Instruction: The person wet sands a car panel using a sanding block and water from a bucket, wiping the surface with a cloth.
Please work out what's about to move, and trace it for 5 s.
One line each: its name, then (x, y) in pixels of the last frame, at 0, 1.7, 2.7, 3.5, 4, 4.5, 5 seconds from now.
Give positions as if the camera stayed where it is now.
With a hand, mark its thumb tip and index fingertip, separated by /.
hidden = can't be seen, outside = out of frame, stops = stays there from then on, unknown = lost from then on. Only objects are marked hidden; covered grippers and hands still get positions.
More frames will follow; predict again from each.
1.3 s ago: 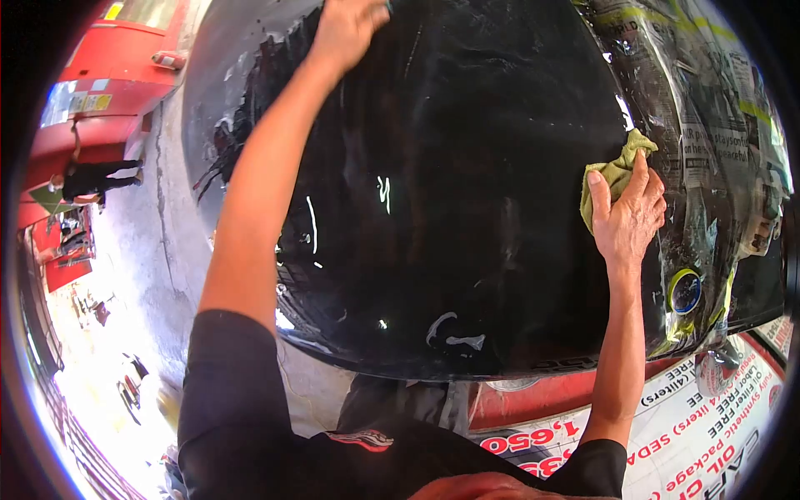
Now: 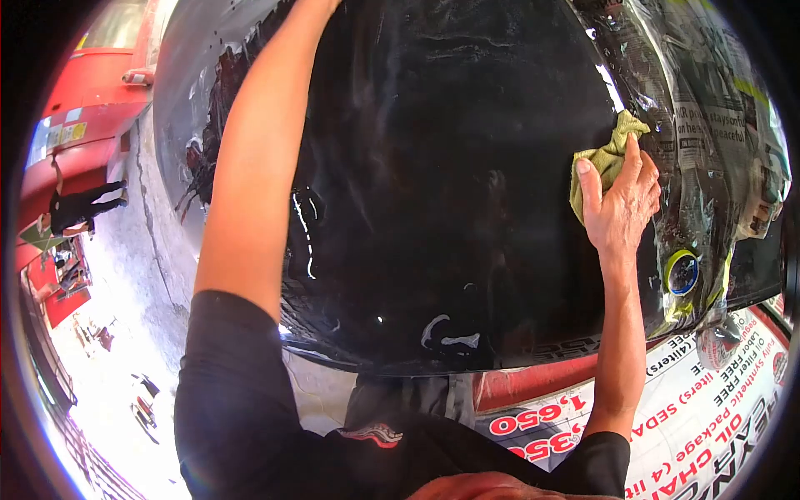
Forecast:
dark green sanding block: hidden hidden (243, 102) (218, 139) hidden hidden hidden

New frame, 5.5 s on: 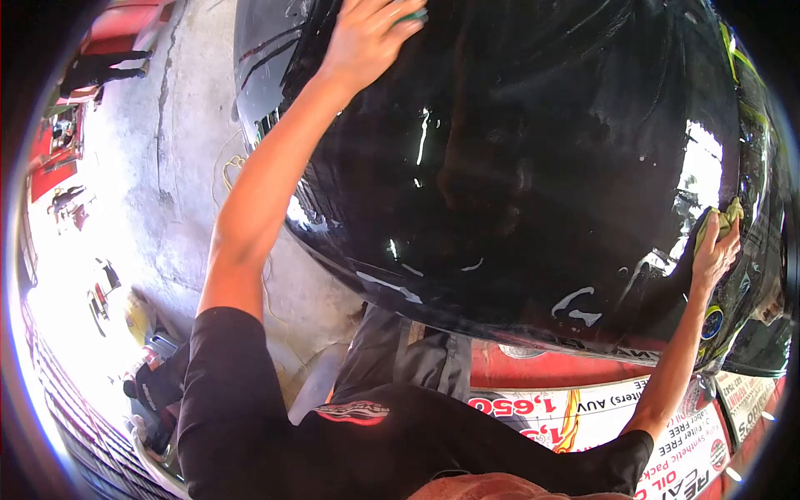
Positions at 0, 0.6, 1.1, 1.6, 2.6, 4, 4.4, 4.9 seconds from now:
yellow-green cloth: (720, 221) (720, 223) (723, 220) (723, 222) (715, 208) (514, 130) (570, 163) (572, 163)
dark green sanding block: (414, 15) hidden hidden hidden (259, 99) (242, 168) (280, 209) (315, 233)
left hand: (417, 26)/(426, 6) (283, 43)/(275, 33) (314, 42)/(311, 29) (302, 24)/(301, 13) (263, 105)/(257, 88) (244, 167)/(238, 158) (289, 220)/(276, 202) (328, 249)/(313, 230)
right hand: (715, 217)/(737, 219) (717, 216)/(738, 215) (717, 217)/(739, 216) (717, 216)/(740, 218) (704, 199)/(731, 197) (495, 150)/(527, 107) (552, 165)/(594, 132) (552, 165)/(596, 130)

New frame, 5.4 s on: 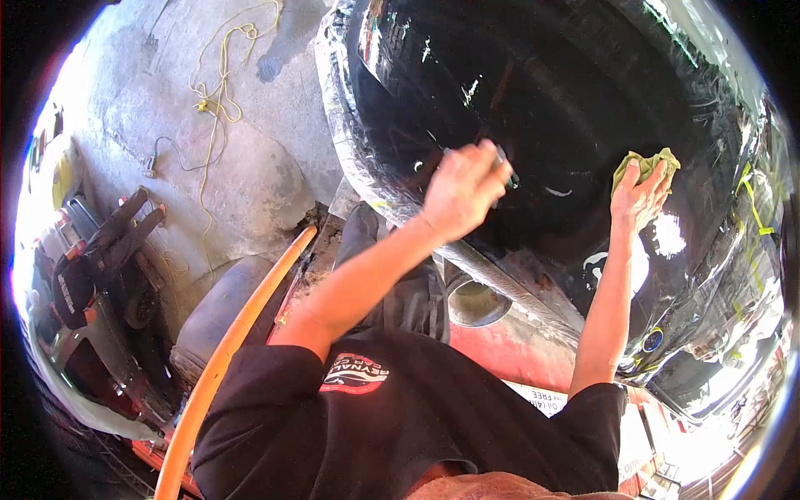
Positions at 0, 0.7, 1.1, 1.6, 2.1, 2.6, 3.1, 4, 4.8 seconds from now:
dark green sanding block: (502, 167) (455, 97) (434, 96) (426, 118) (433, 149) (411, 157) (426, 204) (375, 159) hidden
left hand: (502, 189)/(510, 165) (457, 110)/(454, 95) (438, 104)/(431, 88) (439, 128)/(431, 110) (448, 159)/(434, 140) (427, 166)/(409, 151) (439, 214)/(422, 198) (387, 162)/(370, 154) (368, 102)/(356, 96)

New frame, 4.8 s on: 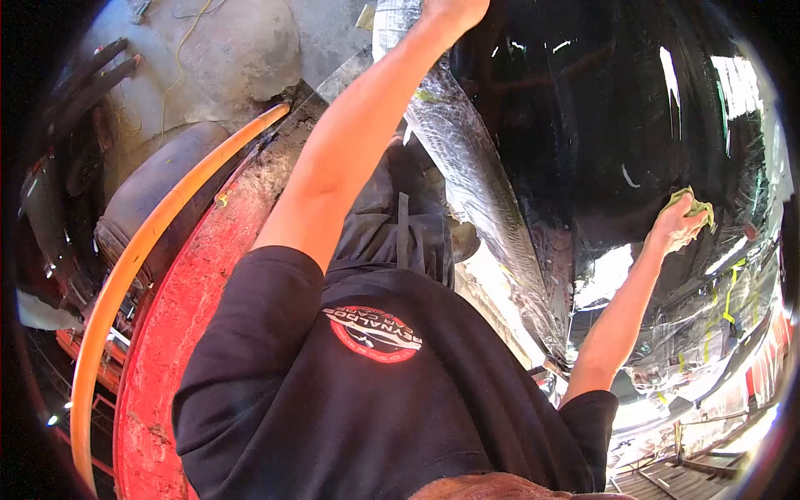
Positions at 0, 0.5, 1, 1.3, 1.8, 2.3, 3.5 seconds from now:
dark green sanding block: hidden hidden (467, 71) outside outside outside (546, 186)
left hand: outside outside (476, 82)/(462, 61) (479, 12)/outside outside (506, 1)/outside (540, 194)/(558, 179)

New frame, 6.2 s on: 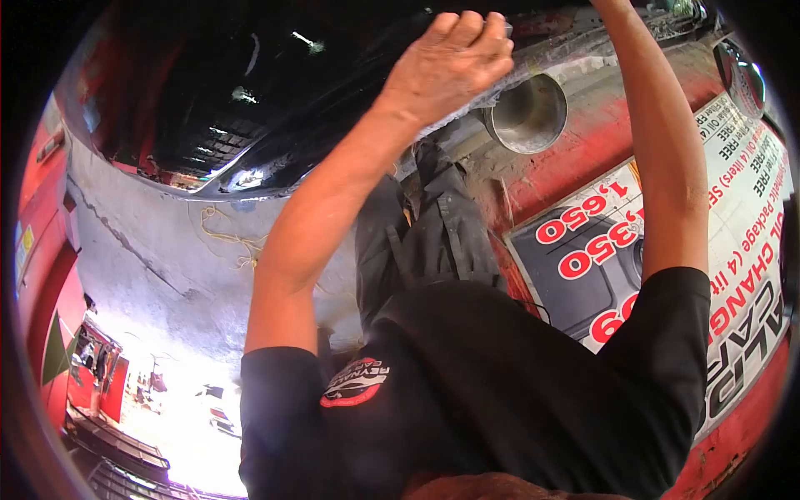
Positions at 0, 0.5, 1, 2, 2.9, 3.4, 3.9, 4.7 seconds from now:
yellow-green cloth: hidden hidden hidden (227, 140) outside outside outside (207, 43)
dark green sanding block: hidden hidden hidden (217, 247) (230, 40) (215, 19) outside (226, 234)

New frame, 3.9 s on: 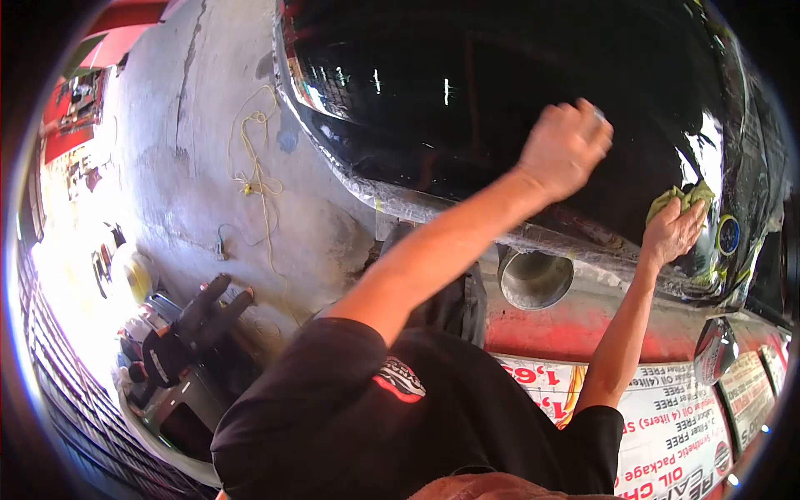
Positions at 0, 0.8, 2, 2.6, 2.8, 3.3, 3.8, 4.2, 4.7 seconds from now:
yellow-green cloth: (680, 203) (438, 45) (553, 290) (550, 294) (549, 295) (545, 299) (643, 132) (662, 70) outside
dark green sanding block: (598, 116) (296, 158) (378, 62) (375, 63) (374, 64) (371, 65) (369, 58) (369, 54) (370, 46)
left hand: (591, 143)/(590, 124) (300, 155)/(291, 144) (396, 66)/(378, 44) (354, 35)/(340, 16) (352, 35)/(337, 16) (387, 66)/(366, 46) (379, 64)/(362, 43) stops
right hand: (677, 197)/(704, 199) (380, 73)/(406, 29) (558, 293)/(565, 293) (517, 245)/(520, 251) (502, 244)/(502, 244) (540, 312)/(544, 308) (672, 192)/(702, 193) (654, 70)/(688, 64) unknown

